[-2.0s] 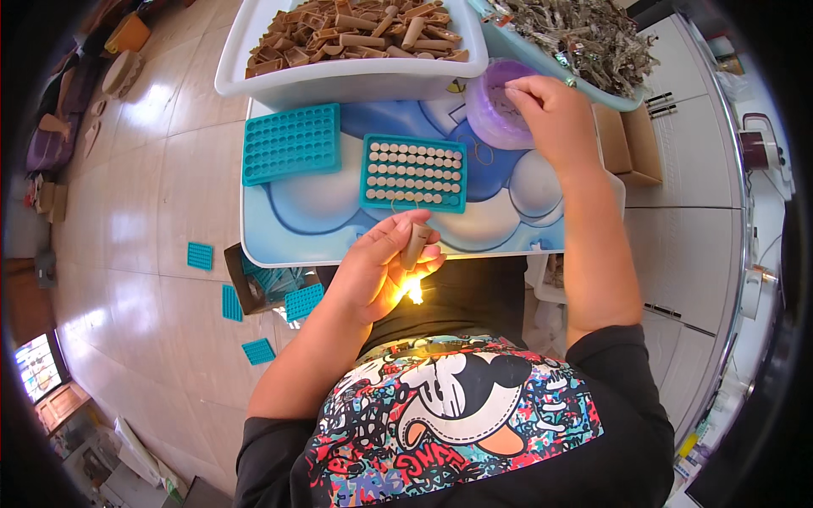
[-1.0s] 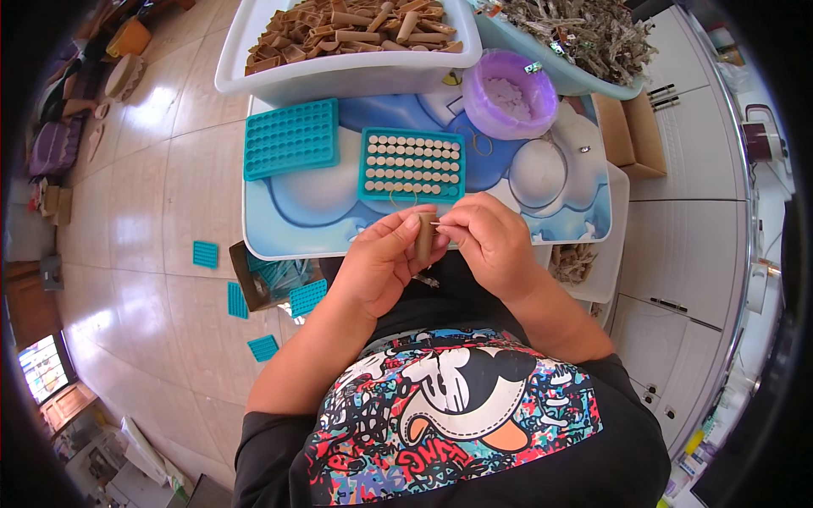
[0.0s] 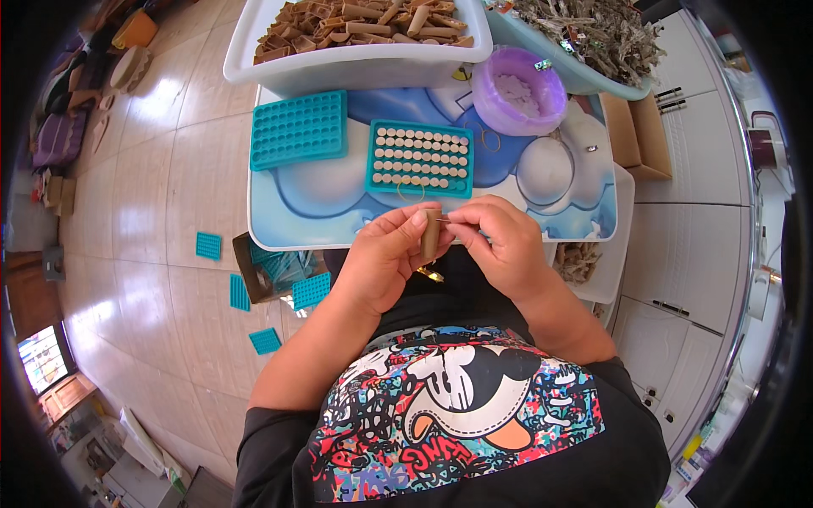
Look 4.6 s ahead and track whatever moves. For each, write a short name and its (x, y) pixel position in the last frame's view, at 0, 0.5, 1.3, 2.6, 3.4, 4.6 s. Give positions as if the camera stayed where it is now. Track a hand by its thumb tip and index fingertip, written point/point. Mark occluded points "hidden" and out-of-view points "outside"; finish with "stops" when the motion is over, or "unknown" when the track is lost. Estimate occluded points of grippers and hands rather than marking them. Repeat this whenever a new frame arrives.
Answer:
brown cork-shaped LED light with wire bundle: (431, 234) (432, 233) (433, 238) (437, 243) (448, 227) (594, 262)
left hand: (420, 210)/(440, 206) (421, 211)/(437, 207) (424, 217)/(443, 216) (428, 218)/(447, 219) (424, 210)/(424, 205) (365, 9)/outside
right hand: (457, 227)/(461, 219) (454, 228)/(460, 221) (457, 235)/(463, 227) (452, 228)/(458, 223) (446, 242)/(458, 221) (594, 267)/(600, 260)

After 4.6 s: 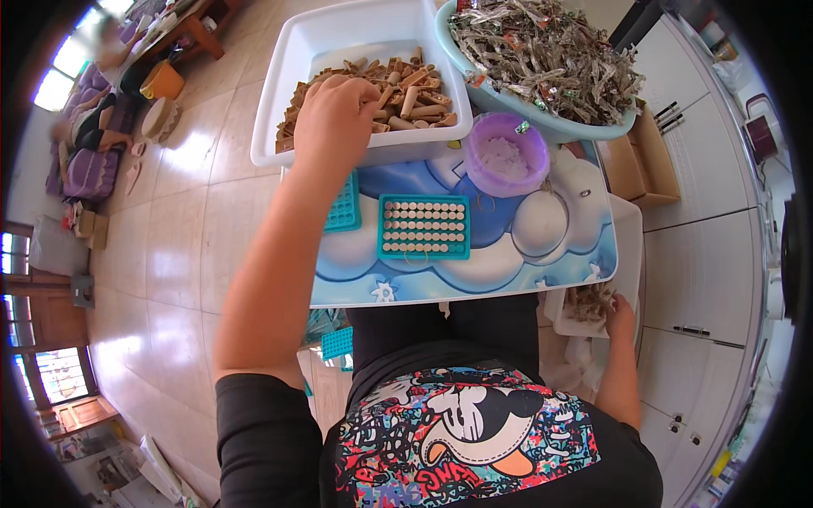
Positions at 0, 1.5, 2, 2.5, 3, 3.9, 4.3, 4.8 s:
brown plastic half shell: hidden (474, 285) (440, 279) (450, 284) (454, 300) (440, 293) (441, 277) (448, 292)
small circuit board with LED wire bundle: (586, 193) (586, 193) (586, 193) (579, 252) (475, 292) (468, 318) (457, 298) (445, 279)
left hand: (365, 98)/(363, 86) (458, 278)/(461, 261) (434, 272)/(423, 254) (432, 268)/(449, 258) (475, 303)/(469, 300) (435, 276)/(434, 250) (436, 269)/(444, 255) (442, 286)/(454, 254)
right hand: (608, 305)/(614, 297) (477, 294)/(482, 268) (594, 195)/(595, 189) (592, 253)/(593, 239) (484, 294)/(479, 279) (477, 303)/(476, 301) (465, 291)/(460, 285) (454, 276)/(457, 268)

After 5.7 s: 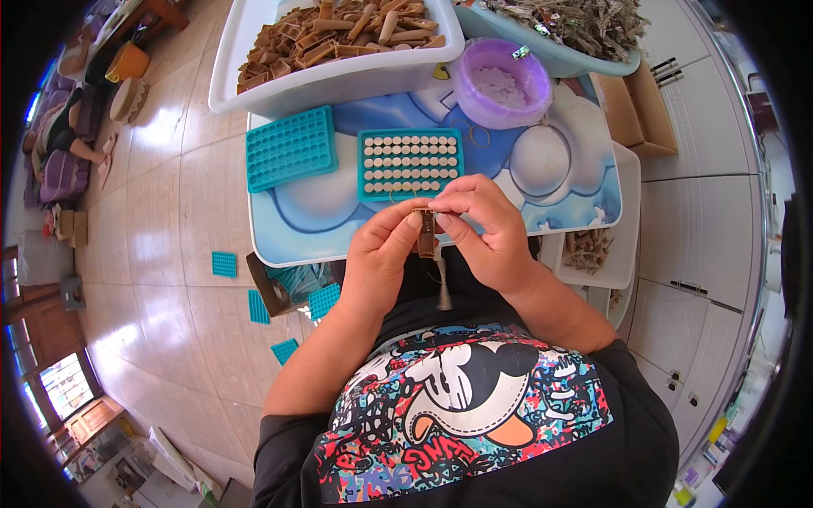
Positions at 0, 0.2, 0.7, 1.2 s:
brown plastic half shell: (427, 234) (425, 227) (409, 214) (400, 214)
small circuit board with LED wire bundle: (427, 220) (422, 214) (401, 202) (393, 200)
left hand: (414, 217)/(428, 201) (412, 214)/(424, 199) (396, 205)/(401, 190) (387, 204)/(394, 190)
right hand: (445, 216)/(440, 204) (440, 225)/(445, 208) (421, 250)/(436, 223) (427, 245)/(442, 223)

